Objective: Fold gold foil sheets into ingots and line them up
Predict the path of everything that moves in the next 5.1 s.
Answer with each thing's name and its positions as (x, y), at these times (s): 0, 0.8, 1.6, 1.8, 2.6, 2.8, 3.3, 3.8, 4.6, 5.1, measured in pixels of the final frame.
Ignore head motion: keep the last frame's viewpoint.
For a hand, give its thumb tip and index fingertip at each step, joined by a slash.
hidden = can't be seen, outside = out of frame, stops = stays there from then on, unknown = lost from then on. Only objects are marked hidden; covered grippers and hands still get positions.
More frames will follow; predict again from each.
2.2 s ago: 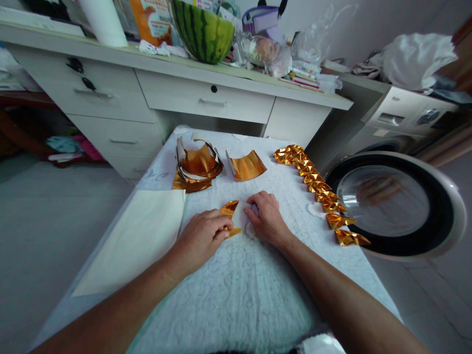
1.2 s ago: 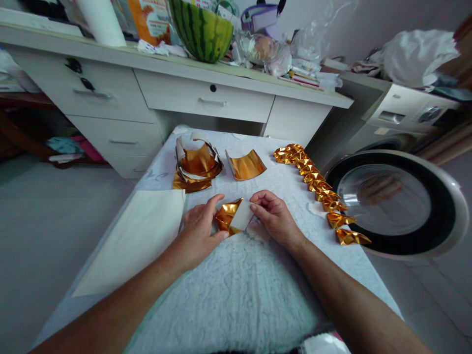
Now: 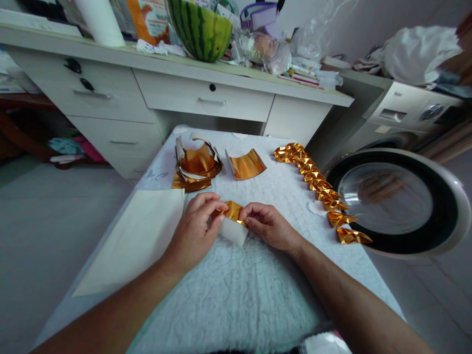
left hand: (220, 214)/(227, 210) (220, 219)/(227, 210) (235, 240)/(236, 229) (241, 244)/(236, 229) (235, 235)/(237, 240) (234, 233)/(235, 238) (233, 224)/(236, 228) (232, 222)/(233, 227) (232, 220)/(233, 224) (233, 220)/(233, 223)

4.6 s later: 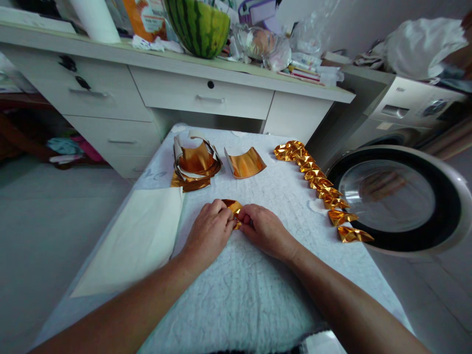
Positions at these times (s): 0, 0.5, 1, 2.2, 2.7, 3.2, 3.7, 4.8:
left hand: (232, 219)/(232, 223) (232, 219)/(232, 222) (231, 220)/(232, 222) (226, 226)/(235, 223) (225, 226)/(236, 223) (228, 230)/(237, 222) (230, 229)/(237, 225) (229, 223)/(232, 228)

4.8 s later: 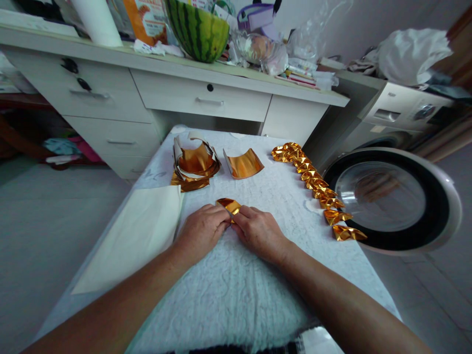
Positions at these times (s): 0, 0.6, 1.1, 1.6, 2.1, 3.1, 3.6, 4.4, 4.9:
left hand: (227, 222)/(230, 227) (231, 220)/(230, 226) (214, 215)/(222, 210) (218, 216)/(224, 220) (222, 223)/(226, 229) (225, 221)/(226, 225) (225, 218)/(223, 222) (221, 217)/(220, 214) (221, 218)/(220, 216)
right hand: (236, 226)/(233, 225) (239, 222)/(235, 222) (248, 218)/(241, 218) (247, 218)/(239, 216) (245, 220)/(239, 222) (242, 220)/(238, 222) (241, 216)/(238, 220) (242, 214)/(239, 216) (242, 214)/(240, 210)

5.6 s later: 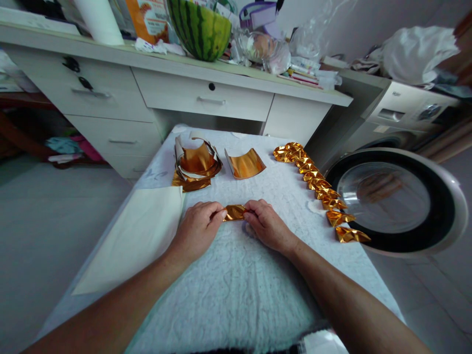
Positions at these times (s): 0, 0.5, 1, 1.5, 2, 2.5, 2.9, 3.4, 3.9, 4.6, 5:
left hand: (225, 211)/(224, 220) (223, 220)/(225, 220) (216, 221)/(224, 220) (217, 220)/(225, 220) (217, 220)/(226, 220) (217, 221)/(226, 220) (228, 221)/(223, 220) (218, 223)/(224, 223) (212, 227)/(223, 225) (206, 232)/(224, 224) (221, 230)/(224, 220)
right hand: (245, 214)/(243, 218) (248, 217)/(241, 216) (231, 219)/(239, 219) (236, 219)/(238, 203) (248, 217)/(246, 198) (251, 214)/(248, 196) (232, 219)/(238, 197) (239, 219)/(237, 194) (252, 218)/(247, 191) (251, 219)/(244, 199) (246, 221)/(238, 215)

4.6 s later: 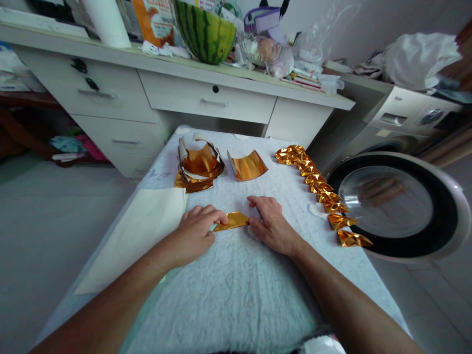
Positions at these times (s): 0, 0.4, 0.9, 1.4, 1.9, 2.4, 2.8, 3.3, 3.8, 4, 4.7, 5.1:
folded gold foil sheet: (232, 221) (232, 220) (234, 220) (234, 219) (234, 220) (234, 222) (234, 223) (234, 223) (233, 223) (235, 219) (241, 219) (244, 221)
left hand: (208, 233)/(226, 226) (222, 231)/(226, 221) (223, 220)/(226, 219) (223, 216)/(229, 216) (222, 218)/(230, 215) (221, 219)/(228, 216) (223, 219)/(228, 216) (221, 220)/(227, 215) (220, 218)/(226, 214) (220, 219)/(227, 217) (227, 216)/(233, 217) (232, 218)/(231, 220)
right hand: (252, 221)/(246, 201) (248, 223)/(240, 217) (247, 221)/(243, 218) (248, 220)/(242, 215) (250, 222)/(244, 217) (249, 223)/(242, 218) (249, 221)/(244, 219) (246, 224)/(240, 221) (245, 225)/(240, 219) (249, 232)/(242, 218) (255, 216)/(255, 218) (260, 227)/(259, 221)

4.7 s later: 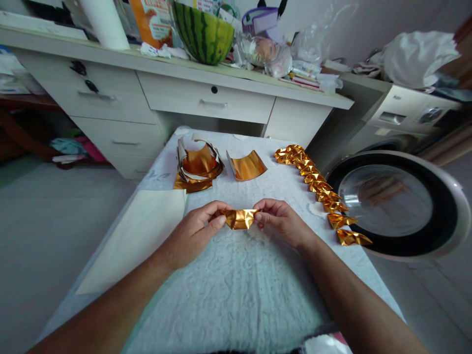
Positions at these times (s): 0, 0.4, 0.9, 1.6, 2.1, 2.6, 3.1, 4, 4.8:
left hand: (226, 216)/(232, 217) (231, 218)/(230, 220) (233, 226)/(229, 221) (236, 229)/(228, 228) (234, 225)/(231, 228) (237, 229)/(230, 229) (235, 229)/(228, 226) (230, 224)/(231, 219) (227, 218)/(229, 214)
right hand: (254, 216)/(254, 217) (259, 226)/(258, 221) (257, 226)/(256, 220) (257, 229)/(254, 221) (260, 226)/(258, 221) (259, 225)/(258, 222) (259, 226)/(259, 220) (250, 213)/(255, 217) (250, 219)/(252, 218)

